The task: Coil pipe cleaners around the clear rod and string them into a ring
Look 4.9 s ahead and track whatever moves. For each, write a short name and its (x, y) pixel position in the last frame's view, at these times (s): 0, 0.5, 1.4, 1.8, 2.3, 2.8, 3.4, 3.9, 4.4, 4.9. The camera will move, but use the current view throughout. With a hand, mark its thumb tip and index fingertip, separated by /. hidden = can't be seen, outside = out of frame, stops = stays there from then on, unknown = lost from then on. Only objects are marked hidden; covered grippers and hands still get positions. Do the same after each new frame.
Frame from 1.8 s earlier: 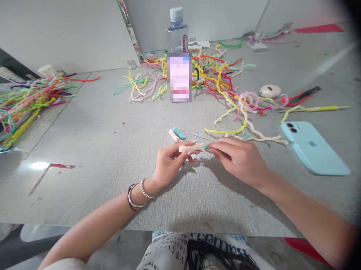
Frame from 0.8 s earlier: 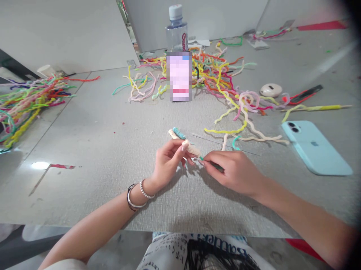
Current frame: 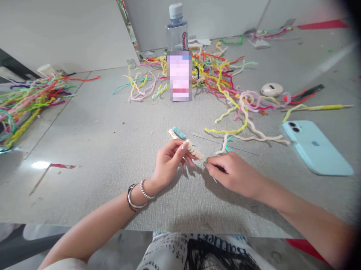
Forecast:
teal pipe cleaner: (208, 160) (206, 161) (201, 153) (201, 153) (201, 153) (199, 156) (207, 147) (215, 139) stops
cream pipe cleaner coil: (196, 152) (197, 153) (190, 142) (188, 140) (189, 141) (189, 146) (197, 141) (203, 132) stops
light blue pipe cleaner coil: (179, 133) (179, 133) (179, 133) (179, 133) (179, 133) (179, 133) (179, 133) (179, 133) (182, 145) (176, 143)
cream pipe cleaner coil: (173, 134) (173, 134) (173, 134) (173, 134) (173, 134) (173, 134) (172, 142) (171, 145) hidden hidden
left hand: (187, 144)/(190, 149) (191, 149)/(190, 152) (184, 141)/(185, 143) (178, 135)/(184, 150) (180, 138)/(187, 145) (193, 143)/(194, 152) (187, 149)/(186, 140) (174, 148)/(171, 143) (180, 148)/(182, 141) (179, 142)/(178, 136)
right hand: (207, 166)/(223, 177) (205, 166)/(215, 181) (204, 158)/(204, 168) (205, 157)/(206, 165) (203, 158)/(205, 166) (202, 160)/(205, 168) (209, 151)/(207, 154) (217, 144)/(215, 150) (218, 142)/(216, 146) (218, 142)/(216, 145)

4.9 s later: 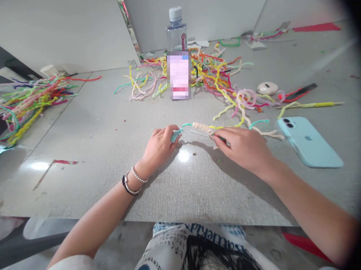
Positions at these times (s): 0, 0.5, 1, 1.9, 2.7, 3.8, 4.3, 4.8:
teal pipe cleaner: (214, 133) (212, 135) (211, 137) (209, 139) (206, 146) (202, 146) (201, 147) (208, 138)
cream pipe cleaner coil: (202, 128) (201, 130) (198, 133) (199, 135) (195, 145) (192, 145) (194, 147) (192, 140)
left hand: (179, 137)/(178, 132) (177, 136)/(175, 128) (178, 136)/(179, 131) (183, 138)/(183, 133) (191, 150)/(183, 146) (190, 149)/(185, 148) (192, 151)/(188, 149) (188, 145)/(184, 141)
right hand: (216, 137)/(214, 140) (215, 138)/(213, 142) (212, 141)/(211, 144) (212, 142)/(214, 145) (210, 147)/(212, 151) (207, 145)/(206, 146) (205, 147)/(203, 150) (211, 138)/(210, 138)

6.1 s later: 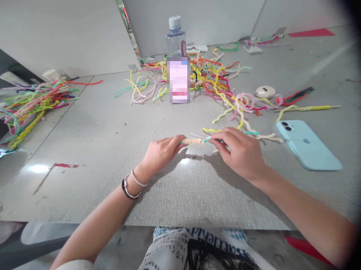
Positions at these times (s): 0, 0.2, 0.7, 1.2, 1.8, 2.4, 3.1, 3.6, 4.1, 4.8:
teal pipe cleaner: (208, 139) (208, 139) (201, 148) (199, 148) (200, 154) (215, 136) (227, 124) (221, 132) (213, 143) (198, 164)
cream pipe cleaner coil: (193, 141) (193, 140) (192, 149) (189, 148) (195, 153) (204, 136) (215, 121) (208, 132) (205, 143) hidden
light blue pipe cleaner coil: hidden hidden hidden hidden (152, 154) (164, 147) (177, 140) (171, 135) hidden hidden
left hand: (185, 146)/(183, 141) (185, 145)/(182, 140) (193, 153)/(193, 144) (191, 152)/(189, 147) (194, 157)/(193, 152) (186, 145)/(182, 141) (182, 142)/(178, 140) (176, 136)/(176, 129) (174, 131)/(179, 143) (199, 154)/(202, 149)
right hand: (213, 140)/(212, 141) (213, 139)/(212, 140) (206, 149)/(205, 151) (203, 151)/(203, 150) (200, 157)/(203, 160) (218, 136)/(216, 140) (231, 124)/(228, 130) (224, 133)/(222, 137) (212, 143)/(209, 130) (197, 160)/(195, 157)

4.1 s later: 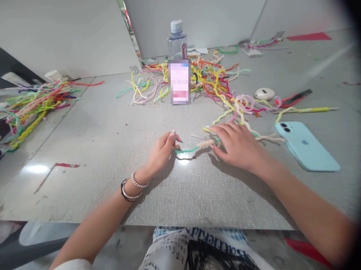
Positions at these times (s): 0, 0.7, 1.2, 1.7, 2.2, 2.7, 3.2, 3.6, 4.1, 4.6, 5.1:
teal pipe cleaner: (213, 143) (199, 164) (199, 164) (199, 164) (199, 164) (199, 164) (199, 164) (199, 164) (201, 163) (207, 144) (210, 140)
light blue pipe cleaner coil: hidden hidden (195, 151) (196, 157) (195, 153) (193, 152) (195, 154) (191, 145) (179, 139) (184, 146) (185, 151)
left hand: (175, 132)/(180, 143) (200, 155)/(202, 149) (201, 151)/(207, 156) (201, 151)/(208, 152) (202, 152)/(207, 158) (202, 154)/(204, 162) (206, 157)/(207, 160) (194, 145)/(197, 151) (183, 138)/(184, 141) (189, 146)/(188, 146) (192, 151)/(188, 153)
right hand: (213, 144)/(209, 130) (198, 160)/(196, 157) (203, 153)/(197, 151) (192, 167)/(189, 148) (197, 160)/(191, 152) (198, 156)/(192, 156) (204, 152)/(194, 154) (194, 162)/(192, 141) (194, 172)/(197, 160) (206, 145)/(201, 143) (211, 141)/(209, 142)

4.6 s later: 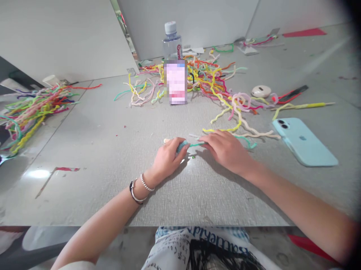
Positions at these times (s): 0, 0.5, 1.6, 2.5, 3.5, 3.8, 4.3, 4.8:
teal pipe cleaner: (204, 143) (207, 140) (201, 151) (203, 142) (203, 143) (203, 145) (203, 138) (195, 155)
cream pipe cleaner coil: hidden hidden hidden (208, 141) (200, 143) (199, 145) (205, 139) hidden
light blue pipe cleaner coil: (182, 146) (184, 151) (186, 154) (184, 149) (179, 147) (183, 149) (190, 138) (196, 139)
left hand: (187, 146)/(186, 146) (190, 151)/(186, 153) (194, 154)/(187, 155) (193, 150)/(189, 147) (187, 146)/(186, 143) (191, 151)/(190, 146) (185, 144)/(182, 148) (195, 158)/(187, 162)
right hand: (203, 145)/(199, 143) (208, 140)/(206, 141) (205, 148)/(205, 152) (206, 143)/(206, 144) (205, 145)/(204, 144) (205, 146)/(203, 147) (206, 143)/(203, 139) (196, 157)/(193, 152)

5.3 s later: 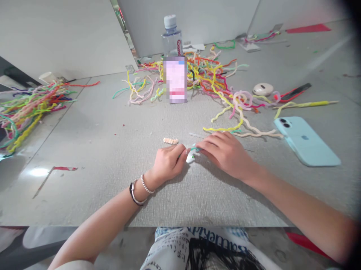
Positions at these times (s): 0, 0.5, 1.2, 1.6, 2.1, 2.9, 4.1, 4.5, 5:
teal pipe cleaner: (197, 149) (203, 136) (207, 131) (208, 132) (206, 137) (205, 137) (204, 144) (206, 140) (201, 146)
light blue pipe cleaner coil: (202, 138) (207, 138) (213, 138) (216, 138) hidden hidden hidden hidden hidden
cream pipe cleaner coil: (170, 141) (176, 141) (182, 144) (180, 142) (181, 137) (182, 144) (186, 146) (185, 144) (183, 143)
left hand: (188, 151)/(182, 161) (176, 137)/(175, 141) (185, 145)/(181, 144) (184, 143)/(181, 143) (184, 143)/(179, 135) (183, 144)/(183, 145) (189, 151)/(189, 145) (188, 148)/(187, 141) (186, 147)/(187, 141)
right hand: (200, 151)/(197, 147) (207, 139)/(203, 137) (210, 140)/(207, 134) (212, 138)/(207, 132) (210, 141)/(205, 136) (210, 141)/(205, 137) (210, 145)/(207, 145) (212, 141)/(208, 139) (208, 148)/(208, 150)

